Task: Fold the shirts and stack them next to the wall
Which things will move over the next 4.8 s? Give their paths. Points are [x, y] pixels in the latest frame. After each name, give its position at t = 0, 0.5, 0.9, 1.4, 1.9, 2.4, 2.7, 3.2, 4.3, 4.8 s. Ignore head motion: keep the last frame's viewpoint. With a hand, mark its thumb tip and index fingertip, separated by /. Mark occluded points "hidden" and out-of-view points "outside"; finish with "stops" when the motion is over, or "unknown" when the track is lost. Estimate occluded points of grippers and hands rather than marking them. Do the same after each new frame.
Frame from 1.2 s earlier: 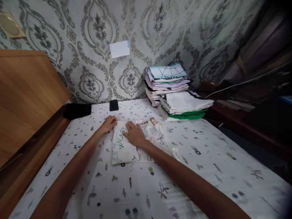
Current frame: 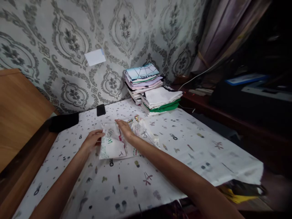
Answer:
white shirt with colorful handwriting: [125, 139] [141, 138] [143, 134] [142, 132] [142, 141] [139, 140] [141, 137] [140, 137] [163, 93] [165, 93]
left hand: [108, 132]/[105, 133] [138, 129]/[138, 124] [145, 132]/[141, 124] [150, 134]/[144, 125] [138, 129]/[137, 121] [133, 123]/[130, 118] [143, 151]/[137, 136] [140, 143]/[136, 144] [149, 90]/[147, 90] [110, 110]/[111, 110]

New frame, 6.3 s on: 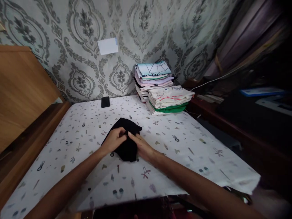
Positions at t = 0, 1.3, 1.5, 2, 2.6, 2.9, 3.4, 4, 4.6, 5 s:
black sleeveless shirt: [124, 139] [115, 136] [115, 135] [123, 136] [122, 136] [122, 133] [124, 133] [118, 143] [119, 143] [120, 140]
left hand: [127, 135]/[125, 136] [94, 133]/[95, 130] [94, 132]/[95, 130] [91, 133]/[95, 129] [93, 117]/[91, 117] [96, 118]/[93, 118] [98, 138]/[96, 135] [96, 141]/[94, 141] [104, 125]/[103, 121] [126, 158]/[127, 148]
right hand: [127, 132]/[123, 132] [129, 136]/[131, 131] [134, 130]/[133, 130] [170, 125]/[170, 122] [151, 115]/[145, 112] [149, 115]/[144, 106] [155, 134]/[153, 131] [151, 135]/[148, 136] [144, 116]/[141, 114] [157, 153]/[157, 151]

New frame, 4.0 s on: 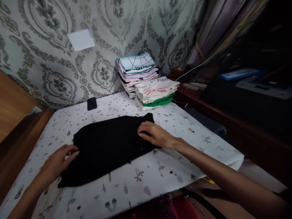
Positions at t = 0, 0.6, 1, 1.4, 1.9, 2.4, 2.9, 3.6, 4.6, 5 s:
black sleeveless shirt: [109, 147] [111, 144] [111, 143] [112, 145] [115, 156] [114, 157] [112, 158] [112, 157] [109, 160] [108, 161]
left hand: [80, 152]/[79, 151] [89, 130]/[89, 126] [115, 164]/[116, 152] [116, 186]/[125, 180] [96, 205]/[99, 179] [70, 206]/[82, 194] [65, 215]/[70, 218] [83, 163]/[85, 149] outside [54, 217]/[64, 213]
right hand: [139, 134]/[137, 135] [131, 114]/[129, 112] [147, 152]/[147, 149] [135, 163]/[121, 151] [150, 182]/[149, 181] [157, 153]/[157, 151] [142, 191]/[138, 196] [121, 204]/[108, 192] [136, 195]/[133, 200] [139, 193]/[135, 197]

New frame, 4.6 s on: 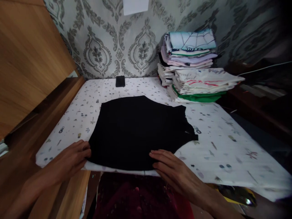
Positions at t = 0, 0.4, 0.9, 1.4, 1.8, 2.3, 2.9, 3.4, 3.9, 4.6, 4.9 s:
black sleeveless shirt: [136, 132] [135, 132] [139, 120] [137, 122] [142, 120] [135, 124] [135, 124] [139, 124] [141, 124] [138, 126] [142, 125]
left hand: [85, 156]/[88, 161] [88, 153]/[94, 155] [98, 127]/[98, 128] [100, 129]/[98, 128] [107, 123]/[108, 118] [114, 102]/[113, 101] [104, 111]/[109, 112] [98, 107]/[102, 108] [99, 105]/[99, 106] [121, 116]/[120, 106] [141, 118]/[142, 106]
right hand: [158, 167]/[153, 170] [162, 167]/[156, 169] [157, 117]/[154, 119] [171, 133]/[169, 125] [162, 127]/[157, 123] [144, 97]/[143, 95] [153, 115]/[149, 116] [152, 116]/[148, 117] [151, 118]/[147, 119] [174, 107]/[169, 106] [184, 107]/[186, 102]

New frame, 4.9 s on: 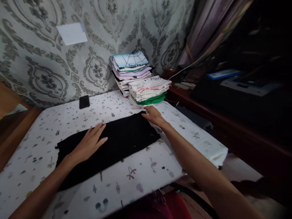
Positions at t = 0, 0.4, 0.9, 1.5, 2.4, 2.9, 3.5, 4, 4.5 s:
black sleeveless shirt: [111, 144] [105, 147] [107, 145] [93, 153] [92, 151] [89, 153] [93, 151] [95, 150] [77, 157]
left hand: [105, 138]/[105, 125] [120, 133]/[119, 123] [107, 122]/[110, 117] [92, 122]/[98, 127] [97, 131]/[96, 127] [104, 138]/[105, 128] [116, 119]/[116, 120] [110, 139]/[105, 128] [80, 133]/[89, 129]
right hand: [143, 113]/[143, 108] [140, 116]/[144, 115] [141, 125]/[146, 125] [99, 138]/[98, 132] [110, 149]/[107, 151] [119, 143]/[114, 139] [126, 147]/[125, 136] [117, 138]/[119, 130] [81, 143]/[83, 131]

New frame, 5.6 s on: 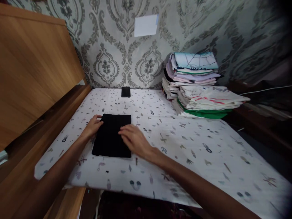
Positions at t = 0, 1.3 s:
left hand: [104, 121]/[103, 117] [119, 121]/[118, 119]
right hand: [122, 135]/[117, 133] [124, 153]/[127, 146]

